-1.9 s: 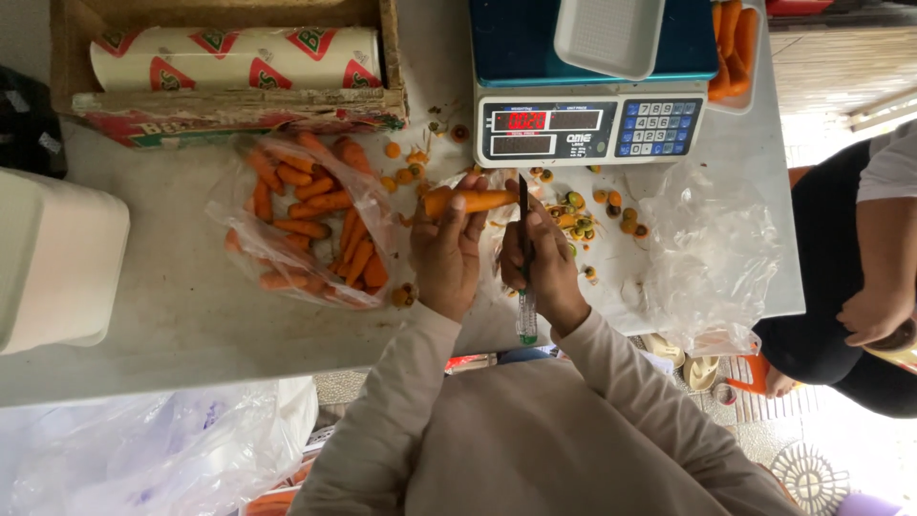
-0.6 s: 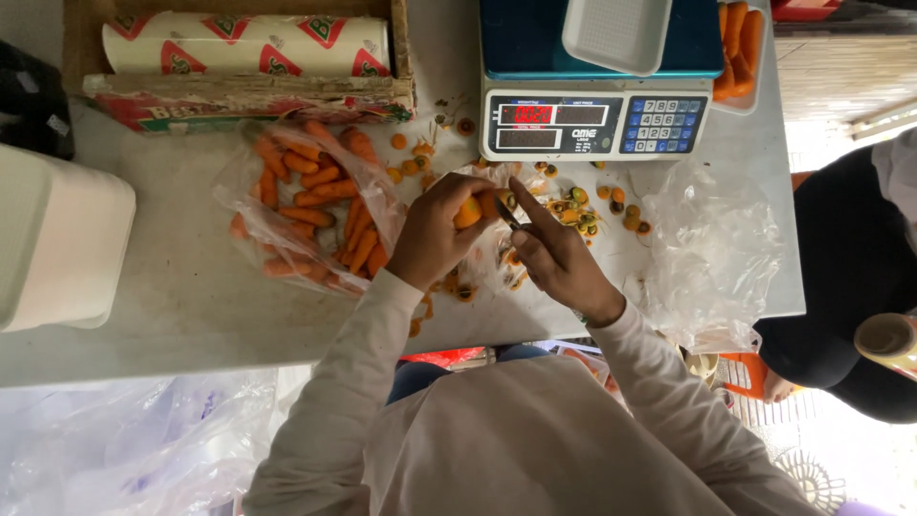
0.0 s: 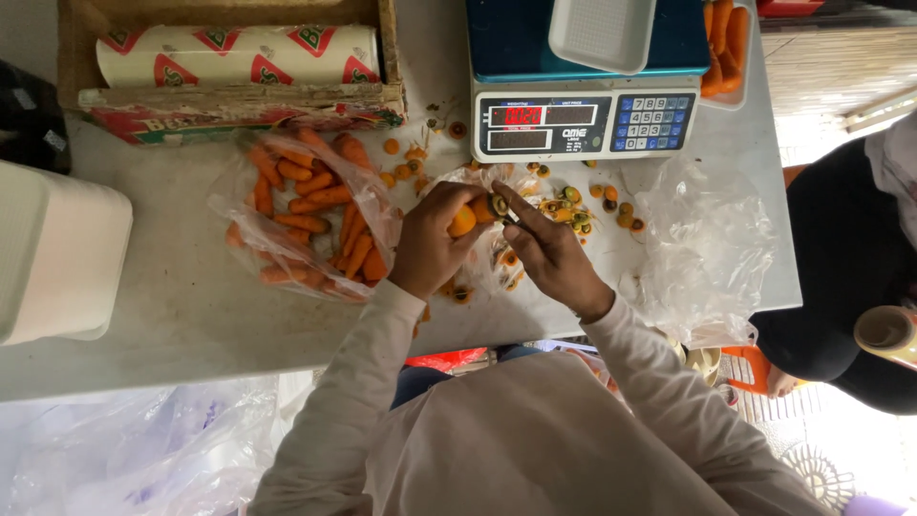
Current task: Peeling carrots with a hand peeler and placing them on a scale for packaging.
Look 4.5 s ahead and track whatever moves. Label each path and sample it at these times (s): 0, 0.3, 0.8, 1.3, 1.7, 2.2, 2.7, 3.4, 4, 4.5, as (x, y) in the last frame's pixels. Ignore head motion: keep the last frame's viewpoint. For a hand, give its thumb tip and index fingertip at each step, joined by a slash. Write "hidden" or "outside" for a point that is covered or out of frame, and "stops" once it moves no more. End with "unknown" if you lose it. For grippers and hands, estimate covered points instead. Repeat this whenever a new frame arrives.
small knife with green-tipped handle: (521, 226) (518, 223) (518, 255) (504, 253) (520, 238) (533, 245) (546, 252) stops
white foam tray: (603, 14) (603, 14) (603, 14) (603, 14) (603, 14) (603, 14) (603, 14) (603, 14) (519, 18) (522, 1)
long tapered carrot: (460, 222) (460, 225) (451, 235) (458, 250) (372, 255) (382, 274) (489, 168) (517, 10) (457, 6) outside
short thick carrot: (486, 208) (485, 210) (444, 180) (454, 197) (376, 201) (404, 229) (512, 156) (518, 25) (470, 8) (512, 20)
slender carrot: hidden hidden hidden hidden (426, 228) (433, 219) (579, 84) outside outside outside
left hand: (494, 218)/(487, 192) (488, 216)/(481, 197) (453, 184)/(445, 180) (466, 202)/(451, 190) (401, 216)/(388, 205) (416, 232)/(412, 229) (519, 165)/(509, 150) (525, 45)/(514, 54) (483, 20)/(466, 24) (496, 8)/outside
right hand: (512, 231)/(499, 190) (509, 226)/(494, 193) (522, 206)/(497, 173) (501, 202)/(474, 190) (504, 221)/(517, 185) (438, 220)/(433, 202) (585, 77)/(587, 69) outside outside (520, 46)/(530, 25)

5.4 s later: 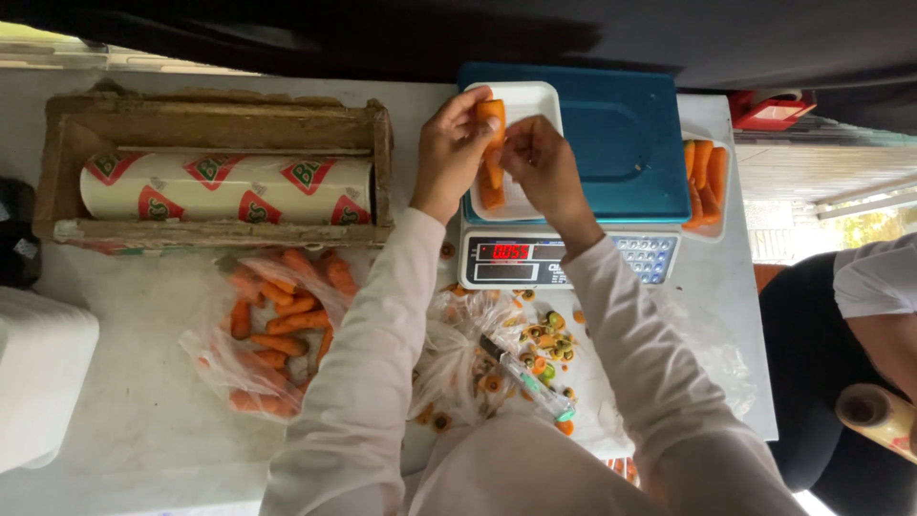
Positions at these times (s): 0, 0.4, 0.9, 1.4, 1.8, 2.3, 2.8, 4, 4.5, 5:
small knife with green-tipped handle: (526, 377) (526, 377) (526, 377) (521, 362) (533, 374) (507, 428) (371, 487) (387, 455) (403, 422) (426, 417)
long tapered carrot: (493, 129) (508, 120) (511, 133) stops
medium carrot: hidden hidden hidden hidden hidden (306, 288) (361, 357) (335, 356) (342, 363) (337, 367)
left hand: (495, 121)/(488, 90) (481, 143)/(464, 122) (471, 191)/(462, 184) (331, 312)/(299, 271) (315, 287)/(299, 268) (308, 304)/(300, 283) (373, 374)/(365, 354) (349, 355)/(344, 348) (355, 354)/(346, 350) (292, 288)/(273, 284)
right hand: (498, 152)/(506, 142) (517, 131)/(521, 119) (543, 134)/(551, 139) (532, 376)/(538, 346) (540, 361)/(534, 343) (511, 381)/(494, 332) (392, 425)/(366, 363) (393, 377)/(368, 329) (397, 359)/(377, 324) (411, 351)/(395, 329)

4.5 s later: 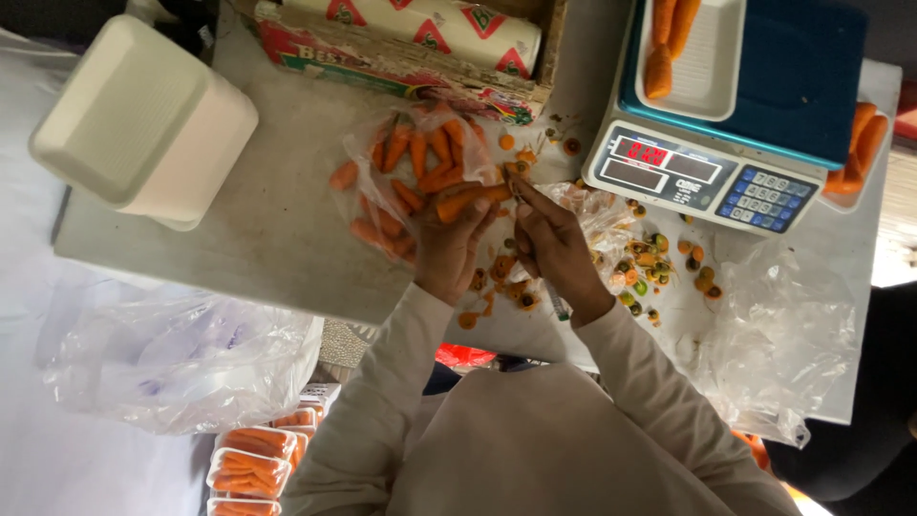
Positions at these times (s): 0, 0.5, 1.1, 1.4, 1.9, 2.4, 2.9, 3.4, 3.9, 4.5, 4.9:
small knife with green-tipped handle: (536, 248) (541, 266) (517, 231) (527, 228) (585, 252) (571, 243) (589, 244) (609, 270) (626, 291) stops
medium carrot: (471, 201) (466, 205) (459, 210) (468, 213) (482, 186) (515, 223) (525, 228) (554, 225) (593, 209) (654, 167) (621, 162)
carrot with greenish top: hidden hidden (478, 191) (489, 191) (506, 167) (517, 168) (525, 178) (568, 184) (621, 172) (723, 144) (692, 85)
left hand: (487, 195)/(478, 191) (410, 150)/(393, 143) (482, 197)/(478, 170) (488, 199)/(485, 172) (517, 175)/(510, 152) (511, 165)/(507, 172) (519, 172)/(518, 183) (570, 179)/(545, 181) (610, 173)/(585, 163) (670, 175)/(654, 154) (614, 165)/(603, 131)
right hand: (526, 208)/(512, 174) (533, 211)/(514, 196) (509, 223)/(499, 172) (515, 221)/(500, 175) (574, 193)/(570, 146) (572, 193)/(557, 154) (597, 201)/(590, 169) (589, 213)/(609, 185) (623, 214)/(616, 224) (697, 145)/(701, 135) (681, 60)/(679, 71)

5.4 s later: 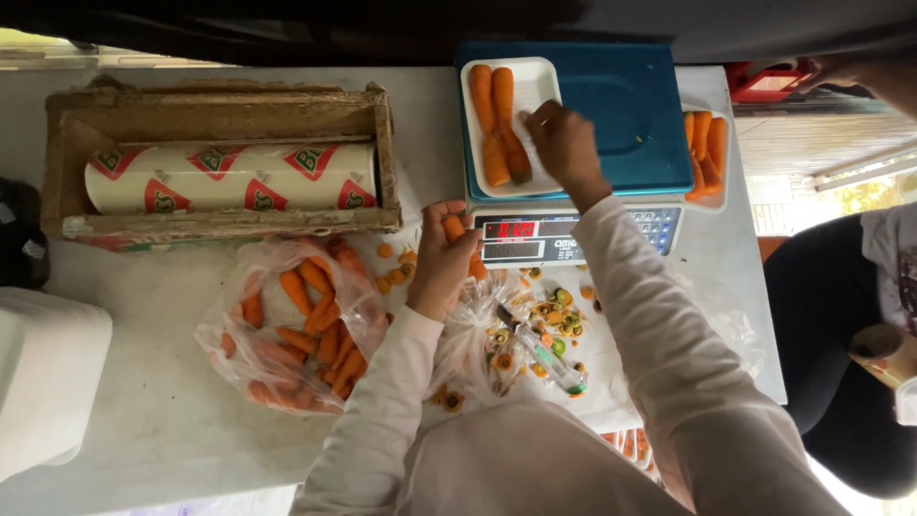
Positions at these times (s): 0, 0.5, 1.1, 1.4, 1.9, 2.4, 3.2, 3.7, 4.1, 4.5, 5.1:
small knife with green-tipped handle: (540, 348) (540, 348) (540, 348) (540, 348) (540, 348) (539, 352) outside outside outside outside (406, 510)
medium carrot: (463, 244) (464, 216) (515, 150) (521, 109) (515, 103) stops
stubby carrot: hidden hidden hidden hidden hidden hidden (329, 410) (327, 424) (311, 387) (343, 377) (376, 362)
left hand: (475, 231)/(459, 205) (473, 214)/(449, 179) (506, 182)/(478, 148) (469, 209)/(456, 182) (304, 293)/(308, 291) (321, 242)/(298, 238) (344, 421)/(341, 382) (340, 433)/(341, 397) (334, 399)/(322, 370) (358, 377)/(344, 365) (384, 357)/(372, 343)
right hand: (524, 116)/(531, 122) (542, 165)/(546, 169) (529, 159)/(523, 151) (524, 109)/(530, 111) (574, 201)/(575, 221) (542, 336)/(542, 311) (386, 446)/(344, 387) (385, 449)/(343, 403) (416, 405)/(379, 362) (406, 405)/(375, 351) (421, 367)/(395, 333)

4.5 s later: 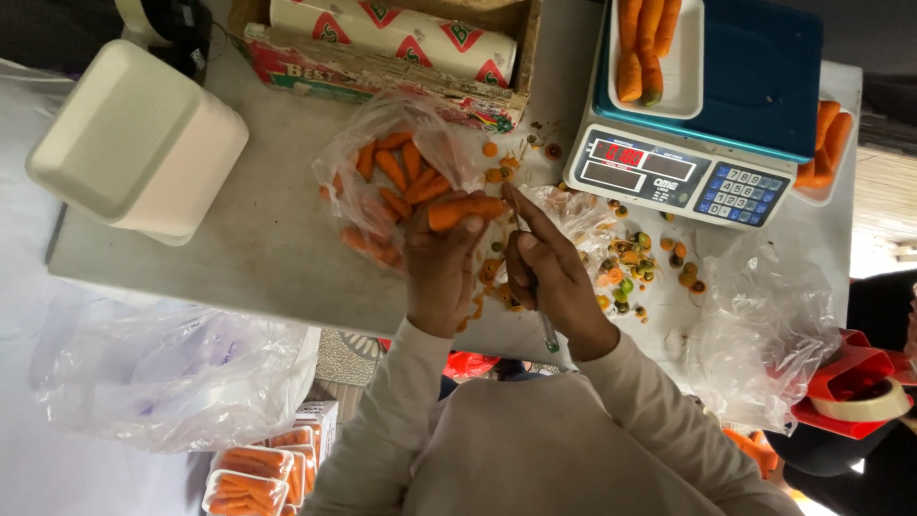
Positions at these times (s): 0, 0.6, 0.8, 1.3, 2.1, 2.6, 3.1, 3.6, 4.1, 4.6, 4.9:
small knife with green-tipped handle: (534, 280) (539, 289) (553, 292) (548, 297) (512, 250) (510, 252) (561, 272) (543, 279) (601, 271) (608, 310) (608, 310)
stubby carrot: (466, 212) (482, 225) (398, 186) (417, 201) (454, 231) (463, 249) (448, 233) (492, 260) (527, 250) (600, 223) (614, 183)
small tapered carrot: hidden hidden hidden hidden (474, 210) (480, 225) (468, 210) (495, 213) (542, 210) (640, 221) (663, 189)
left hand: (479, 215)/(469, 202) (491, 220)/(482, 208) (424, 184)/(413, 187) (438, 207)/(421, 194) (481, 220)/(480, 188) (484, 231)/(483, 200) (488, 218)/(474, 188) (504, 221)/(498, 214) (555, 212)/(542, 216) (624, 235)/(629, 209) (648, 175)/(647, 168)
right hand: (528, 237)/(507, 188) (530, 230)/(511, 197) (541, 230)/(531, 199) (535, 238)/(524, 216) (508, 251)/(500, 195) (505, 257)/(492, 203) (548, 224)/(525, 183) (545, 230)/(527, 190) (603, 247)/(598, 224) (630, 237)/(639, 202) (638, 204)/(653, 189)

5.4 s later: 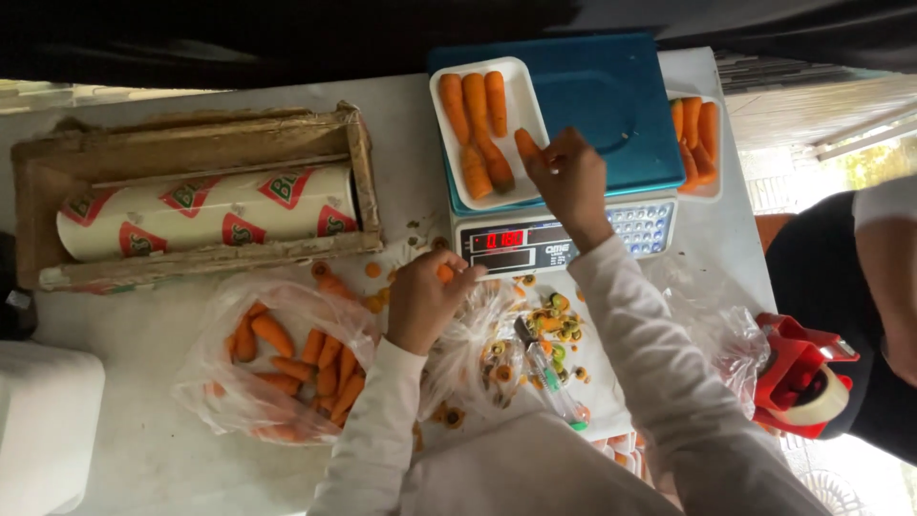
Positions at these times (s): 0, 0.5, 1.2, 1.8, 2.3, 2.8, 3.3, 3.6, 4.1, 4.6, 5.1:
small knife with green-tipped handle: (549, 373) (549, 373) (549, 373) (549, 373) (549, 373) (549, 373) (549, 373) (550, 366) (563, 379) (569, 401) (453, 473)
stubby carrot: (447, 271) (432, 204) (407, 87) (278, 99) (453, 129) (516, 89) (509, 100) stops
small tapered carrot: (530, 149) (512, 155) stops
pair of carrots: hidden hidden hidden hidden hidden hidden hidden hidden (311, 329) (318, 366) (331, 425)
left hand: (478, 269)/(459, 267) (451, 131)/(453, 115) (432, 80)/(430, 81) (312, 84)/(251, 48) (436, 99)/(456, 88) (402, 160)/(422, 137) (296, 288)/(296, 272) (318, 353)/(317, 359) (313, 343)/(307, 326) (288, 275)/(272, 260) (356, 417)/(337, 381)
right hand: (518, 148)/(550, 159) (515, 155)/(533, 160) (520, 163)/(529, 164) (539, 144)/(537, 148) (456, 156)/(462, 130) (520, 88)/(529, 89) (578, 147)/(575, 145) (536, 349)/(549, 336) (547, 343)/(553, 323) (556, 368)/(553, 333) (467, 441)/(437, 385)

